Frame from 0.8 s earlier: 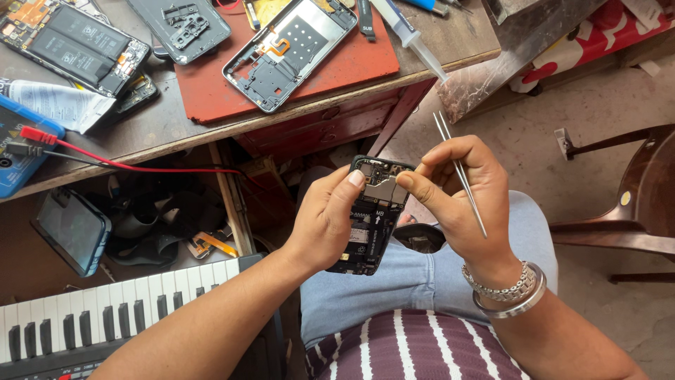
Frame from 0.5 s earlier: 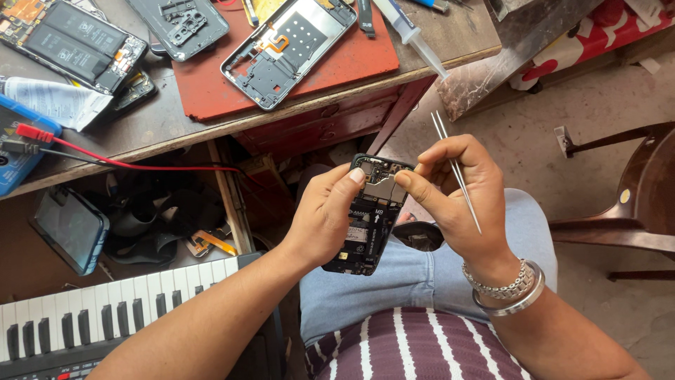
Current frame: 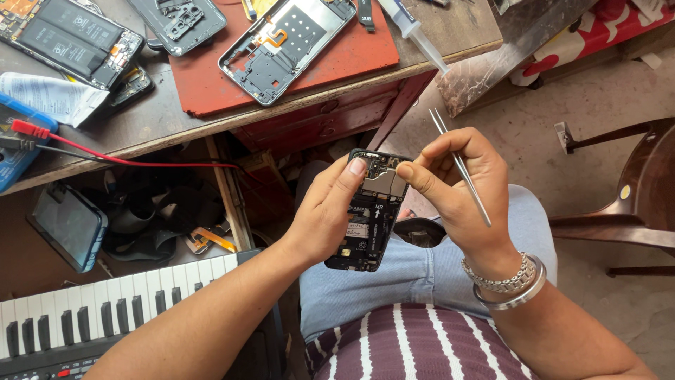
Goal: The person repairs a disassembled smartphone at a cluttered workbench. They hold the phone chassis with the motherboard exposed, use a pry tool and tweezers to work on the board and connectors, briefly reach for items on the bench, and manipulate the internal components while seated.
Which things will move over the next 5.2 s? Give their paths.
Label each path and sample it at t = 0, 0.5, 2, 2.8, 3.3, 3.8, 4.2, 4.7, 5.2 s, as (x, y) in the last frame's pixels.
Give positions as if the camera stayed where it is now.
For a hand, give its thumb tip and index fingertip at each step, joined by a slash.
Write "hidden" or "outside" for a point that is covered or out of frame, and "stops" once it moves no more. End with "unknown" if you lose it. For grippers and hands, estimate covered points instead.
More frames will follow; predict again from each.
black smartphone chassis with exposed motherboard: (366, 210) (367, 215) (382, 207) (382, 203) (382, 200) (370, 201) (367, 202) (364, 199) (359, 191)
silver metal tweezers: (461, 167) (461, 171) (465, 165) (469, 161) (472, 158) (453, 161) (448, 163) (442, 159) (433, 160)
left hand: (358, 159)/(391, 168) (361, 164)/(392, 174) (381, 195)/(392, 164) (322, 191)/(399, 169) (364, 202)/(397, 174) (361, 178)/(377, 159) (364, 175)/(377, 160) (361, 169)/(371, 154) (355, 166)/(362, 158)
right hand: (403, 170)/(427, 155) (403, 176)/(429, 159) (418, 172)/(446, 156) (617, 308)/(647, 284) (420, 163)/(454, 149) (402, 168)/(432, 150) (398, 169)/(428, 154) (394, 163)/(421, 147) (385, 166)/(409, 146)

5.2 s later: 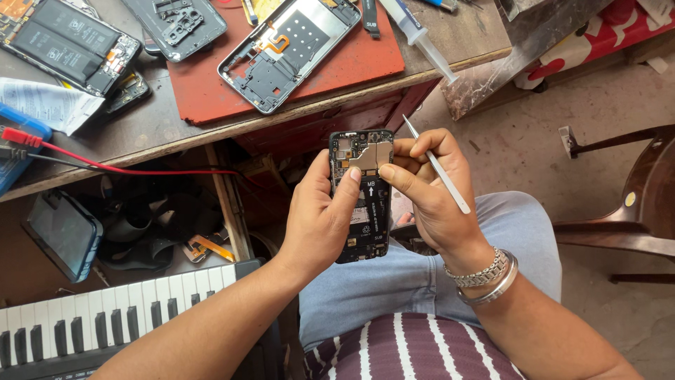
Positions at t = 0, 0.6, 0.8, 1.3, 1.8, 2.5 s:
black smartphone chassis with exposed motherboard: (361, 196) (360, 200) (361, 197) (359, 189) (359, 180) (349, 183)
silver metal tweezers: (438, 166) (436, 163) (439, 162) (458, 196) (439, 221) (430, 223)
left hand: (357, 171)/(364, 162) (353, 169)/(364, 155) (350, 167)/(360, 154) (344, 158)/(356, 147) (349, 158)/(359, 141) (351, 163)/(349, 148)
right hand: (388, 170)/(413, 150) (387, 167)/(417, 148) (398, 167)/(419, 150) (428, 201)/(432, 187) (397, 233)/(413, 213) (386, 240)/(409, 220)

